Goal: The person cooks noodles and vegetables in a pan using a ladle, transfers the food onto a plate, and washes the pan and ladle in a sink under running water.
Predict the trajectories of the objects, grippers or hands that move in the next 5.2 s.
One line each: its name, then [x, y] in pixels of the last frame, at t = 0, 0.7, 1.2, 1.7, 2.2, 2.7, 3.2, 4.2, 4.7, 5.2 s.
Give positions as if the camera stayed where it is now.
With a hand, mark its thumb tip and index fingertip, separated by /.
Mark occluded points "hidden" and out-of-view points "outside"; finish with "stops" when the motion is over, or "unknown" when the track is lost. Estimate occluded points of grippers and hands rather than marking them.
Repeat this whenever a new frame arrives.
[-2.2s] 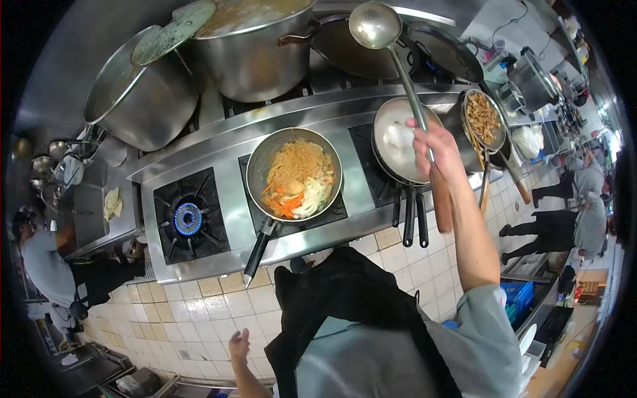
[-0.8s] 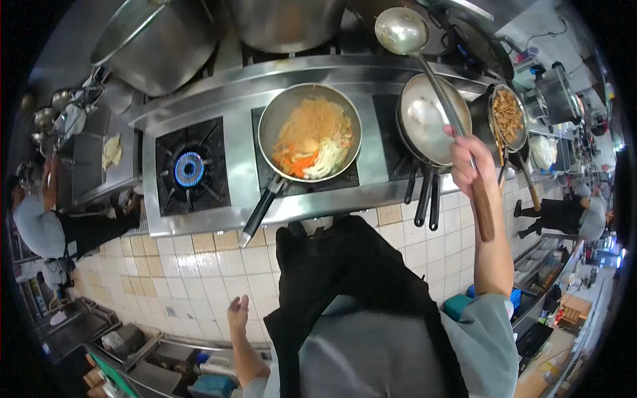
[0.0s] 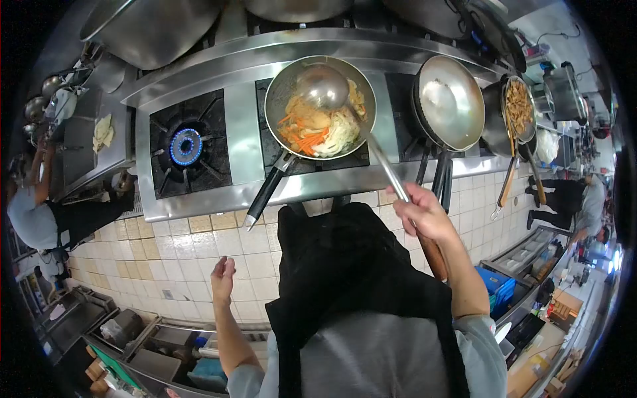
frying pan with black handle: [320, 108] [320, 112] [321, 111] [316, 110] [349, 103] [503, 237] [499, 318] [509, 312] [521, 313] [539, 289]
long steel ladle with wooden handle: [381, 162] [405, 134] [412, 148] [401, 166] [410, 196] [510, 309] [459, 364] [502, 347] [510, 339] [529, 317]
left hand: [231, 258]/[226, 256] [269, 191]/[258, 176] [271, 190]/[263, 179] [295, 210]/[290, 205] [292, 228]/[283, 227] [425, 338]/[429, 327] [464, 356]/[466, 350] [498, 326]/[499, 322] [508, 337]/[511, 333] [530, 317]/[531, 315]
right hand: [398, 205]/[390, 193] [450, 180]/[447, 153] [462, 175]/[451, 152] [415, 227]/[414, 212] [405, 258]/[410, 241] [450, 359]/[460, 357] [426, 382]/[428, 381] [491, 355]/[490, 351] [497, 357]/[496, 351] [493, 339]/[499, 339]

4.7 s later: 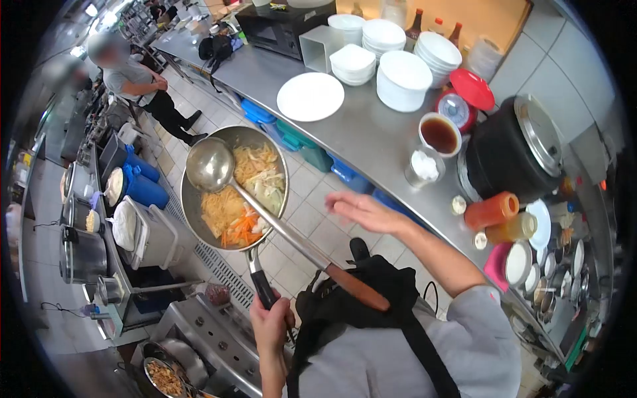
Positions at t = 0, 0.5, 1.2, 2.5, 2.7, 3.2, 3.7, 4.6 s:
frying pan with black handle: [236, 190] [184, 154] [158, 118] stops
long steel ladle with wooden handle: [282, 228] [221, 186] [182, 145] [182, 145] [182, 148] [183, 150] [181, 147] [183, 136]
large deep white oval plate: [311, 98] [309, 97] [318, 103] [310, 104] [317, 106] [315, 106] [322, 108] [325, 102]
small flat white oval plate: [311, 97] [308, 95] [317, 100] [309, 102] [316, 105] [315, 105] [322, 107] [328, 105]
left hand: [284, 296]/[275, 293] [218, 238]/[213, 236] [172, 178]/[169, 178] [171, 179]/[169, 178] [172, 181]/[169, 180] [170, 184]/[169, 184] [172, 183]/[169, 181] [175, 174]/[174, 172]
right hand: [335, 204]/[326, 198] [315, 125]/[307, 108] [327, 97]/[346, 97] [328, 100]/[333, 102] [335, 103]/[339, 104] [333, 103]/[339, 104] [342, 101]/[349, 101] [347, 101]/[351, 100]

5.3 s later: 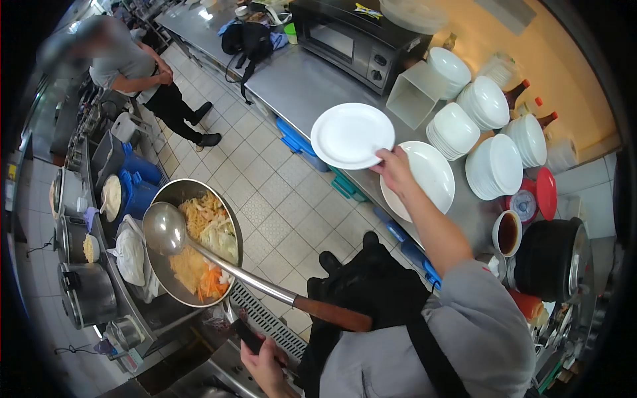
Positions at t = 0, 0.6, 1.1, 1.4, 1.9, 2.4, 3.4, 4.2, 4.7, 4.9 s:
frying pan with black handle: [193, 244] [194, 241] [236, 234] [241, 252] [218, 274] [218, 281] [261, 270] [285, 272] [304, 260] [321, 255]
long steel ladle with wooden handle: [250, 279] [249, 273] [280, 273] [315, 275] [337, 320] [299, 312] [315, 338] [354, 368] [383, 353] [412, 356]
small flat white oval plate: [352, 135] [329, 95] stops
left hand: [268, 338]/[260, 334] [266, 331]/[260, 326] [310, 317]/[301, 316] [313, 328]/[305, 327] [295, 350]/[288, 348] [288, 358]/[283, 357] [306, 338]/[300, 339] [317, 338]/[312, 336] [328, 341]/[322, 338] [337, 337]/[331, 333]
right hand: [378, 149]/[381, 142] [356, 154]/[354, 148] [314, 285]/[303, 286] [367, 295]/[356, 276] [382, 341]/[380, 317] [339, 327]/[334, 309] [338, 337]/[347, 334] [389, 351]/[385, 354] [402, 343]/[401, 344] [429, 343]/[425, 345]

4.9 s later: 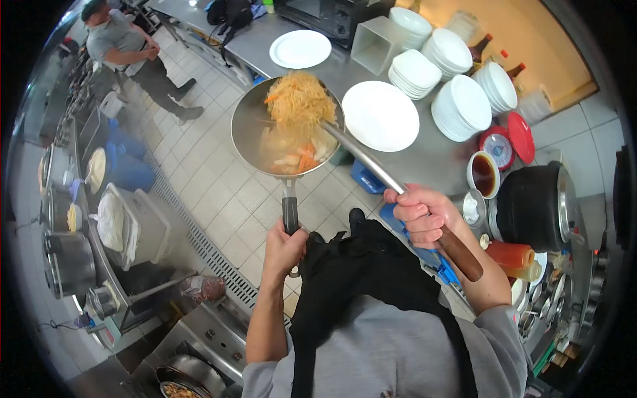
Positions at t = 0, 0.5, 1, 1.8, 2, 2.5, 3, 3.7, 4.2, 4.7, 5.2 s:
frying pan with black handle: [287, 129] [311, 98] [313, 98] [316, 101] [314, 100] [300, 112] [284, 124] [284, 127] [285, 120] [281, 126] [271, 137]
long steel ladle with wooden handle: [378, 171] [442, 154] [419, 161] [397, 163] [397, 163] [414, 151] stops
left hand: [305, 230]/[299, 226] [320, 200]/[314, 197] [321, 200]/[314, 197] [318, 205]/[312, 201] [320, 203]/[314, 200] [315, 210]/[309, 208] [324, 222]/[316, 219] [326, 225]/[319, 221] [315, 222]/[308, 218] [312, 227]/[307, 222] [318, 232]/[309, 230]
right hand: [403, 193]/[399, 195] [457, 170]/[452, 168] [430, 179]/[431, 178] [412, 181]/[409, 183] [413, 179]/[409, 186] [430, 151]/[427, 149] [413, 114]/[413, 112] [427, 107]/[426, 110] [420, 128]/[415, 130] [405, 164]/[402, 159] [432, 126]/[423, 116]

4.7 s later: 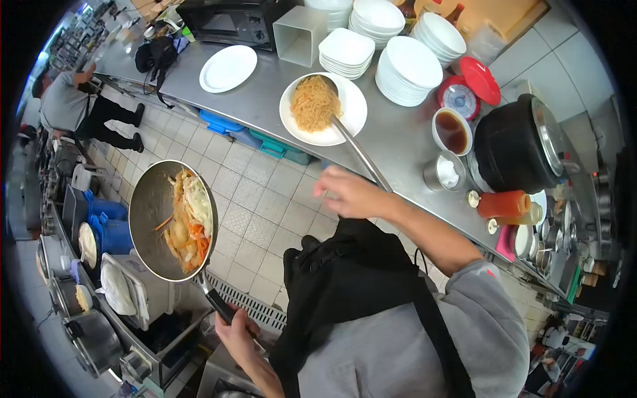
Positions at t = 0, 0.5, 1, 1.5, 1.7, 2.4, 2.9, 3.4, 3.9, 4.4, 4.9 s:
frying pan with black handle: [173, 221] [172, 234] [175, 247] [177, 250] [177, 249] [173, 237] [176, 240] [173, 255] [170, 243] [171, 238] [173, 232]
long steel ladle with wooden handle: [362, 156] [362, 156] [362, 156] [362, 156] [362, 156] [362, 156] [362, 156] [362, 156] [362, 156] [345, 157] [375, 161]
left hand: [241, 310]/[235, 307] [246, 314]/[239, 313] [253, 318]/[247, 318] [254, 320]/[247, 319] [252, 320]/[247, 318] [238, 311]/[232, 309] [241, 315]/[236, 313] [243, 325]/[238, 325] [234, 320]/[228, 318] [234, 322]/[228, 319] [231, 315]/[226, 312]
right hand: [326, 200]/[321, 194] [367, 113]/[352, 103] [358, 104]/[342, 97] [354, 104]/[340, 100] [355, 106]/[342, 104] [385, 146]/[383, 148] [360, 115]/[346, 112] [366, 124]/[356, 124] [388, 180]/[392, 183] [359, 175]/[349, 184] [388, 189]/[382, 191]

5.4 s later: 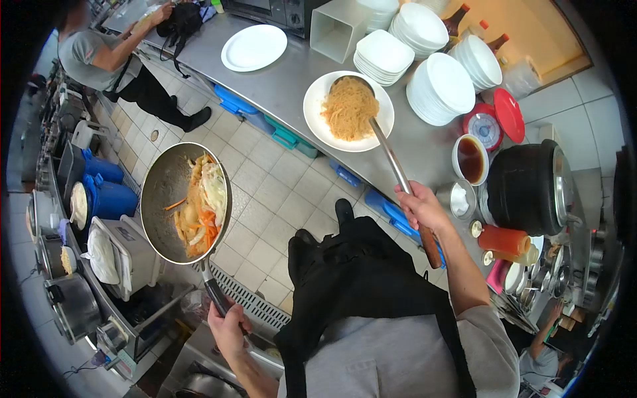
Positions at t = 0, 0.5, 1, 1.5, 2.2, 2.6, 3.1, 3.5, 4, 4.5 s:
frying pan with black handle: [186, 204] [183, 204] [155, 227] [119, 224] [126, 230] [141, 241] [154, 246] [160, 254] stops
long steel ladle with wooden handle: [391, 159] [398, 158] [351, 150] [322, 155] [292, 174] [250, 182] [237, 219] [244, 202] [248, 224] [249, 221]
left hand: [236, 304]/[231, 300] [234, 307]/[228, 302] [217, 323]/[212, 320] [205, 297]/[200, 297] [202, 289]/[199, 288] [217, 303]/[214, 305] [220, 308]/[218, 307] [231, 310]/[229, 310] [232, 308]/[230, 311] [227, 311]/[226, 311]
right hand: [400, 191]/[396, 189] [410, 197]/[414, 184] [369, 246]/[368, 222] [338, 268]/[336, 239] [301, 284]/[297, 257] [247, 270]/[241, 247] [242, 278]/[233, 261] [241, 282]/[233, 264] [229, 287]/[238, 285] [248, 296]/[243, 280]

